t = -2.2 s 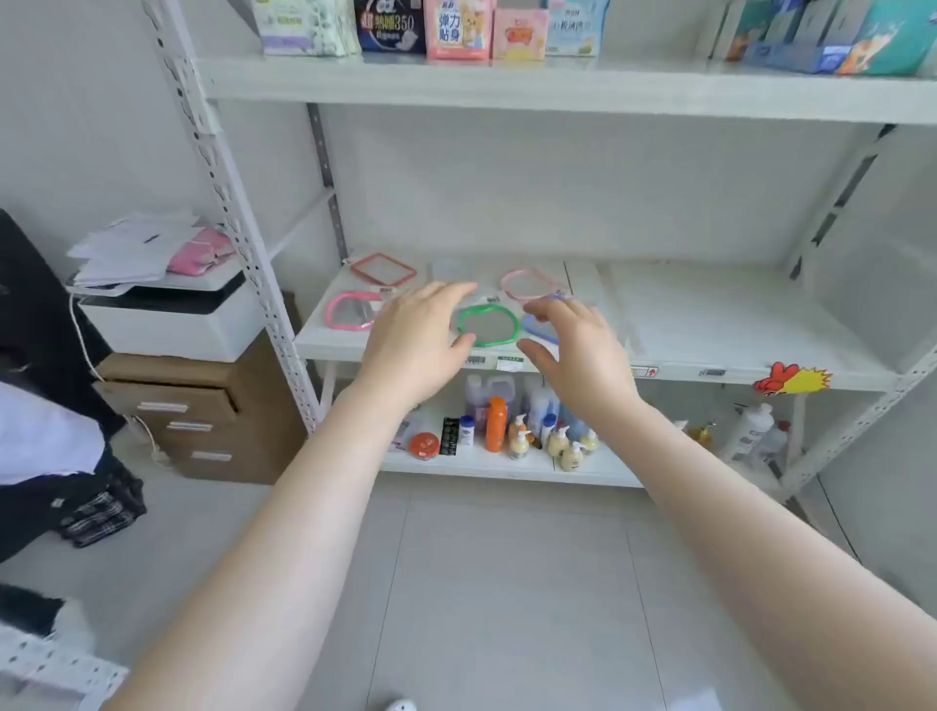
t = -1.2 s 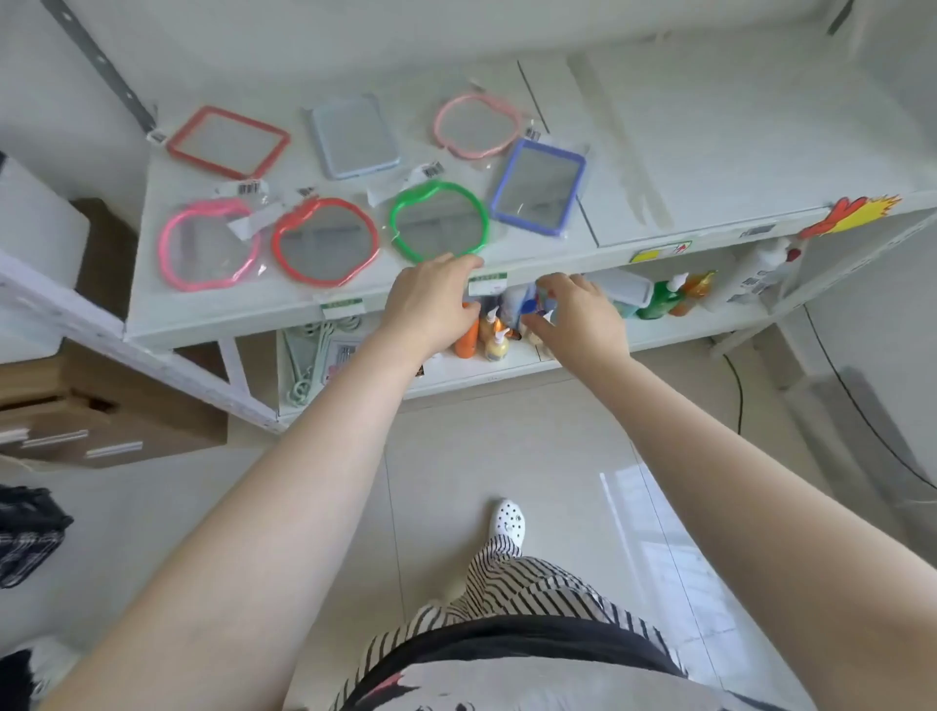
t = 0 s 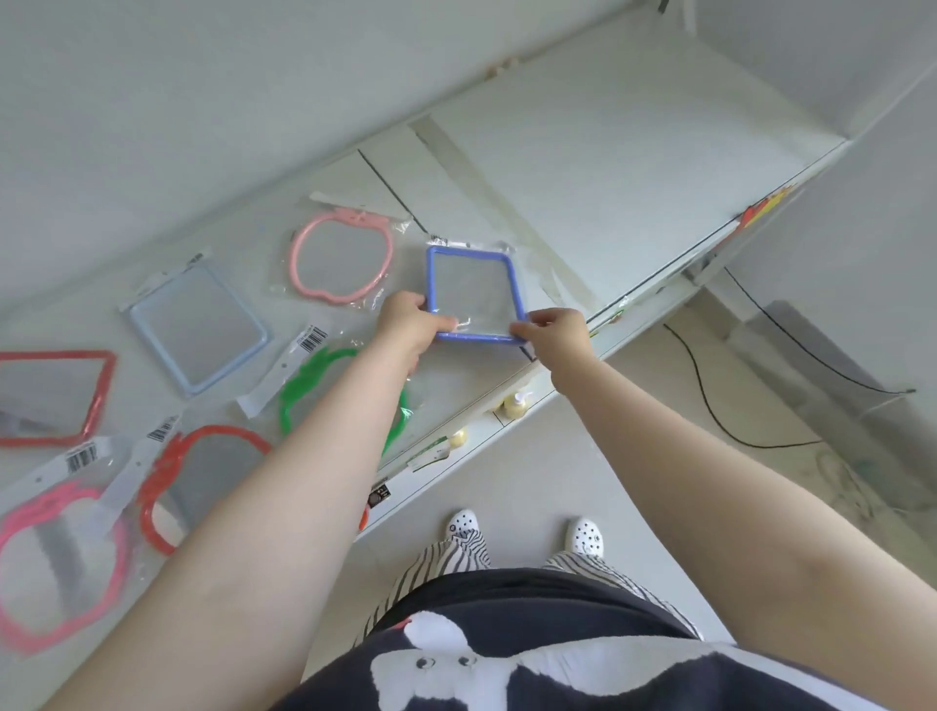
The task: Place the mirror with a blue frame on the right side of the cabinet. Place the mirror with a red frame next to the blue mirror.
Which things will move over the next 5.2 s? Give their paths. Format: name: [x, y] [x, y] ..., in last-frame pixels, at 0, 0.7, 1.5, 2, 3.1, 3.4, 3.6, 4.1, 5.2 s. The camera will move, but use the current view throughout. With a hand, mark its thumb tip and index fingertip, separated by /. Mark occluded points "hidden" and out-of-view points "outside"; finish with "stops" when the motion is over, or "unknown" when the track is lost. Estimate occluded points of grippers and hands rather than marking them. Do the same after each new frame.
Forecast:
blue-framed rectangular mirror: [476, 295] [770, 227] [822, 120] [777, 79] [677, 68] [662, 68] [657, 70] [654, 56] [654, 56]
left hand: [459, 326]/[446, 318] [760, 269]/[728, 240] [828, 146]/[790, 128] [807, 105]/[763, 100] [709, 95]/[712, 79] [694, 97]/[688, 86] [690, 93]/[664, 81] [722, 119]/[693, 94] [563, 423]/[521, 387]
right hand: [512, 325]/[523, 323] [833, 250]/[829, 243] [891, 134]/[882, 130] [851, 74]/[836, 74] [729, 80]/[723, 64] [717, 78]/[712, 61] [716, 76]/[712, 56] [744, 103]/[721, 85] [602, 359]/[563, 335]

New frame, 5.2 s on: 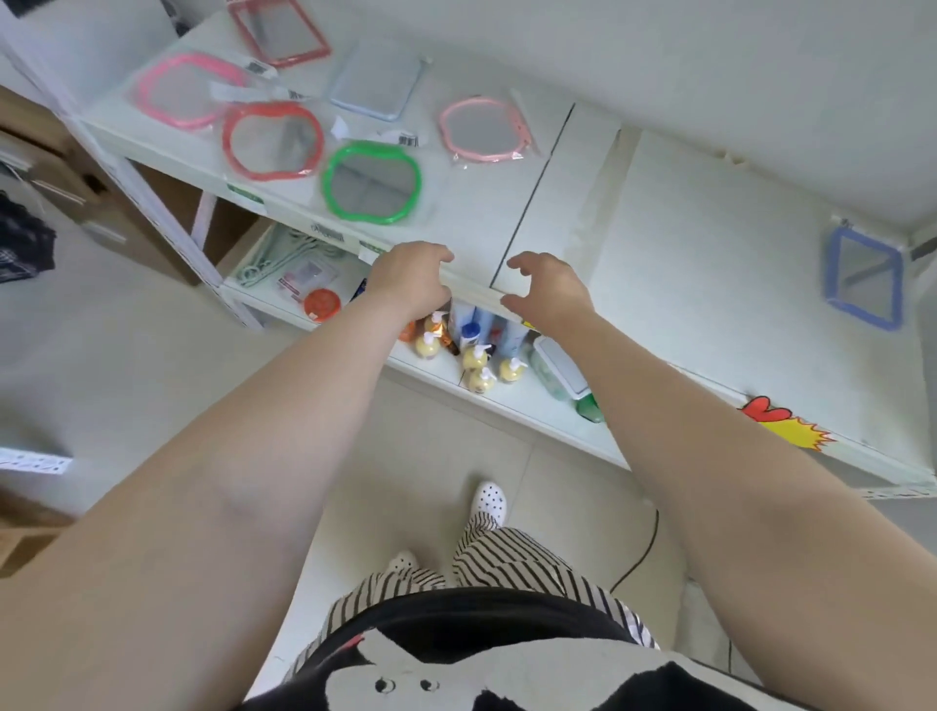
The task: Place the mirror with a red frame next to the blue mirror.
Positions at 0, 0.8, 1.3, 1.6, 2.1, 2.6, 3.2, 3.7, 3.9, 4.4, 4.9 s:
red-framed rectangular mirror: [278, 29] [278, 29] [278, 29] [278, 29] [287, 38] [296, 31] outside [390, 159] [463, 241] [681, 484] [823, 464]
left hand: [440, 286]/[448, 248] [264, 131]/[267, 105] [205, 71]/[218, 65] [195, 27]/[208, 24] [261, 49]/[254, 57] [242, 16]/[239, 23] outside [325, 146]/[341, 129] [401, 229]/[428, 203] [618, 456]/[649, 431] [768, 437]/[785, 417]
right hand: [510, 293]/[510, 260] [330, 142]/[331, 116] [254, 98]/[269, 73] [259, 51]/[274, 31] [285, 43]/[305, 39] [291, 42]/[318, 56] [283, 10]/[285, 4] [380, 201]/[397, 207] [448, 293]/[471, 304] [683, 558]/[697, 572] [825, 525]/[839, 538]

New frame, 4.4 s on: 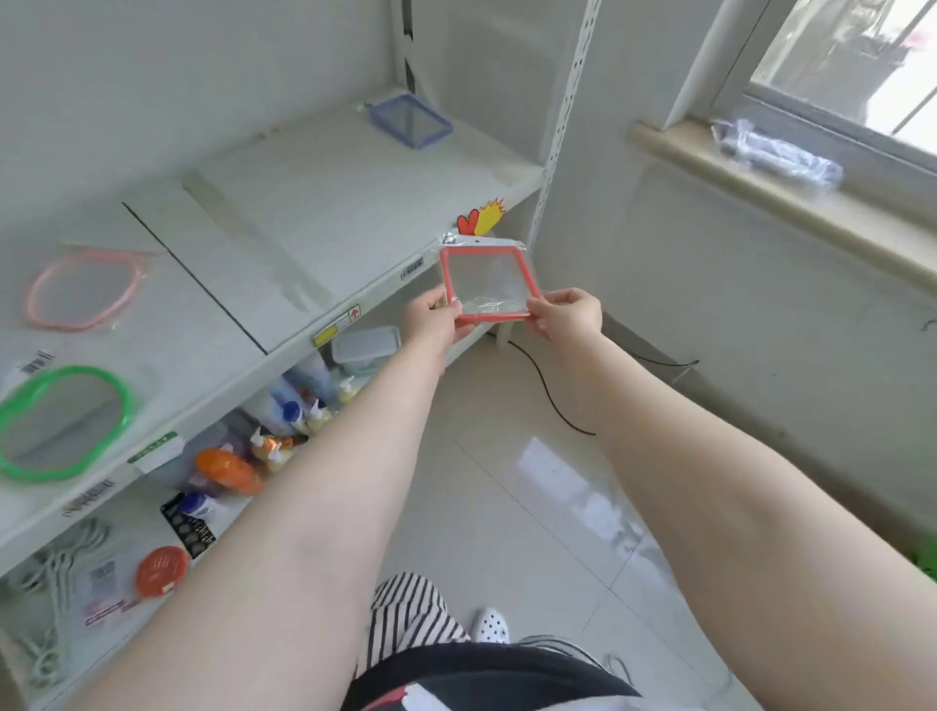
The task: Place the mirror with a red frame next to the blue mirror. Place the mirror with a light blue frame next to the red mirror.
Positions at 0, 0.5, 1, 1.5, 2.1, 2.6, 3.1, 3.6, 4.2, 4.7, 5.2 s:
red-framed rectangular mirror: [490, 283] [512, 211] [484, 150] [423, 159] [371, 148] [369, 154] [367, 150] stops
left hand: [457, 309]/[450, 284] [485, 225]/[477, 210] [465, 163]/[455, 153] [420, 170]/[402, 171] [374, 155]/[352, 158] [394, 153]/[356, 137] [396, 150]/[355, 141] [387, 128]/[360, 122] [380, 215]/[364, 205] [275, 386]/[253, 371] [124, 517]/[109, 499]
right hand: [532, 304]/[543, 300] [544, 227]/[553, 225] [520, 154]/[525, 151] [460, 145]/[468, 136] [409, 141]/[406, 137] [416, 125]/[415, 112] [420, 137]/[418, 126] [417, 125]/[414, 110] [424, 185]/[402, 176] [342, 336]/[319, 327] [193, 429]/[168, 416]

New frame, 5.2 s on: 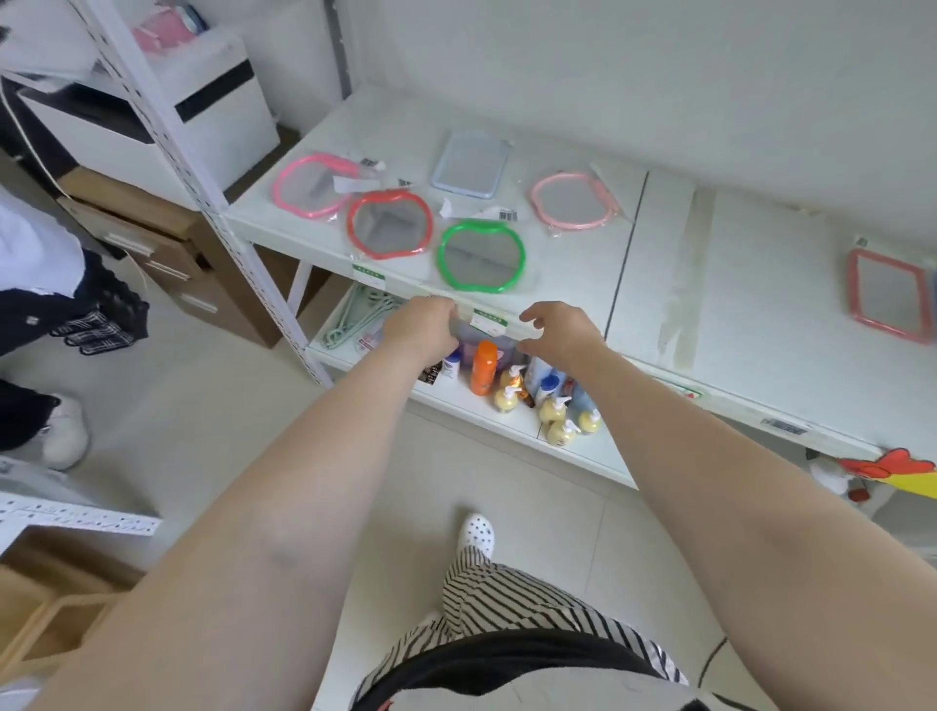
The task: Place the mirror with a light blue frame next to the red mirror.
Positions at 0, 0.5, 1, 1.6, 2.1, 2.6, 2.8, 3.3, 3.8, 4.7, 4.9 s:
light blue-framed rectangular mirror: [471, 164] [471, 164] [471, 164] [476, 173] [483, 148] [505, 172] [517, 231] [616, 393] [740, 559] [896, 414] [885, 365]
left hand: [447, 338]/[453, 321] [411, 226]/[418, 224] [396, 157]/[401, 151] [434, 163]/[429, 161] [446, 149]/[444, 137] [453, 171]/[447, 161] [460, 231]/[453, 218] [542, 378]/[540, 366] [678, 563]/[684, 555] [864, 425]/[877, 417] [870, 378]/[882, 370]
right hand: [522, 339]/[521, 316] [466, 238]/[471, 220] [466, 191]/[482, 182] [478, 180]/[501, 177] [492, 150]/[497, 148] [501, 191]/[497, 187] [503, 252]/[500, 251] [596, 438]/[611, 451] [751, 650]/[761, 651] outside outside

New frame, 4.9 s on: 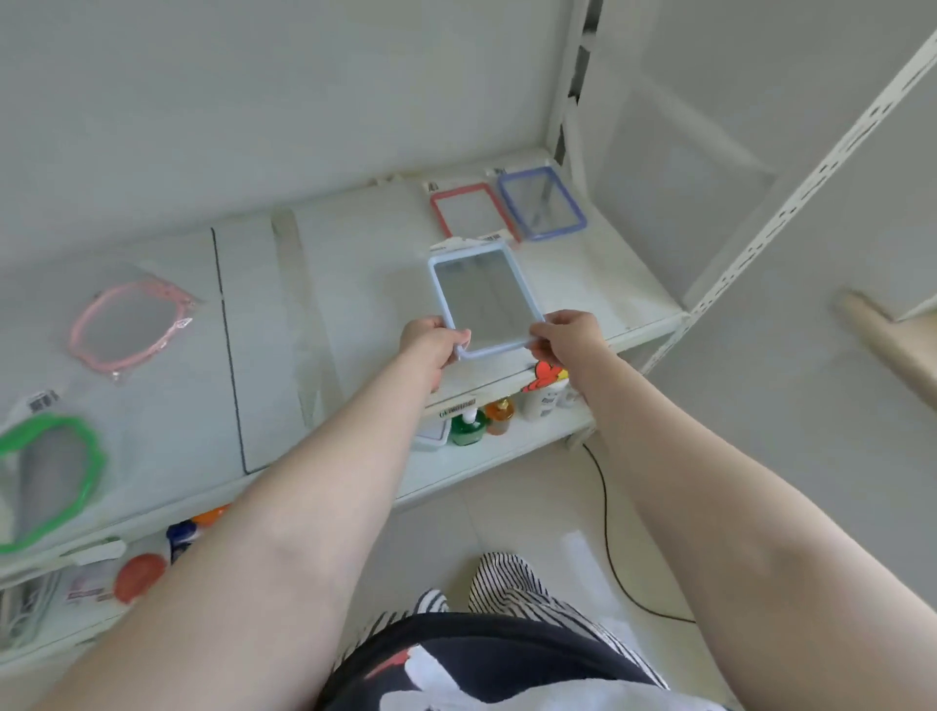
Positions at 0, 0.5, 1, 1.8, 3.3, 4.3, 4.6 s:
light blue-framed rectangular mirror: [486, 301] [414, 272] [395, 262] [394, 264] [405, 238] stops
left hand: [466, 338]/[461, 333] [400, 316]/[392, 311] [383, 293]/[363, 281] [435, 286]/[363, 255] [439, 260]/[374, 229] [410, 282]/[405, 271] [362, 347]/[360, 333]
right hand: [536, 333]/[537, 330] [460, 295]/[465, 286] [438, 281]/[446, 275] [461, 247]/[482, 227] [464, 247]/[480, 235] [455, 272]/[456, 262] [411, 332]/[407, 319]

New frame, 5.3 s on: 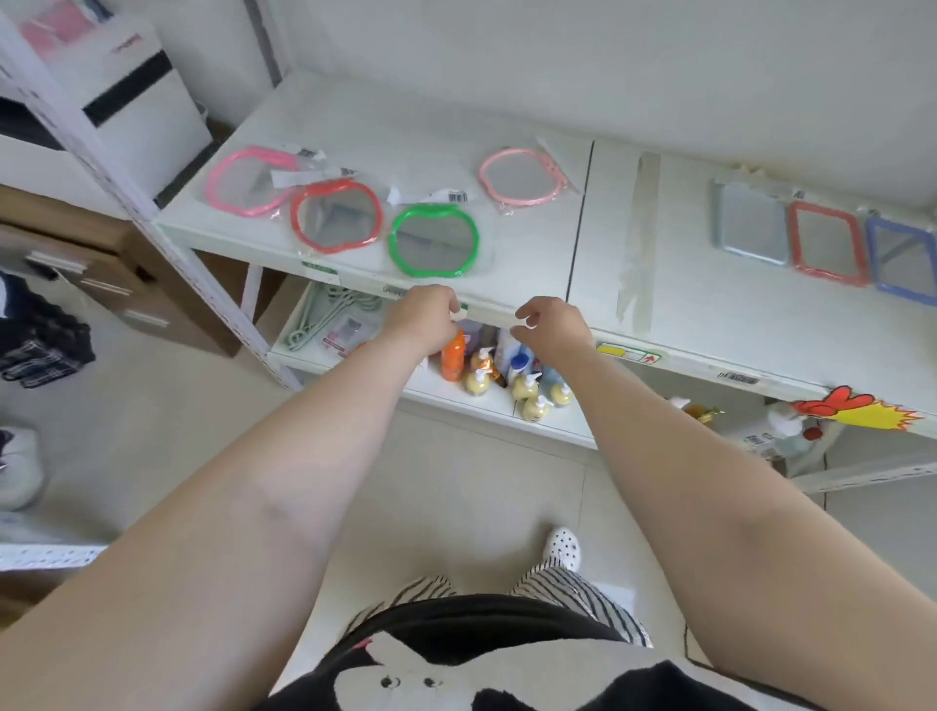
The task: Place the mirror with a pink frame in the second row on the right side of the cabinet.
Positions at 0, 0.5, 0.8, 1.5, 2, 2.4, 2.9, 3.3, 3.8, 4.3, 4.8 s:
bright pink apple-shaped mirror: [253, 182] [253, 182] [253, 182] [253, 182] [253, 182] [257, 184] [233, 123] [275, 120] [393, 255] [579, 451] [740, 496]
left hand: [448, 322]/[456, 306] [345, 260]/[353, 244] [278, 202]/[286, 190] [232, 166]/[266, 155] [208, 183]/[203, 156] [212, 178]/[213, 174] [190, 124]/[183, 121] [230, 123]/[225, 111] [361, 222]/[367, 206] [538, 410]/[552, 399] [701, 451]/[704, 440]
right hand: [517, 327]/[518, 315] [410, 254]/[415, 242] [351, 191]/[353, 184] [278, 173]/[290, 171] [249, 190]/[267, 186] [261, 196]/[268, 202] [240, 138]/[262, 153] [274, 144]/[260, 145] [373, 288]/[372, 298] [565, 511]/[576, 523] [750, 568]/[752, 571]

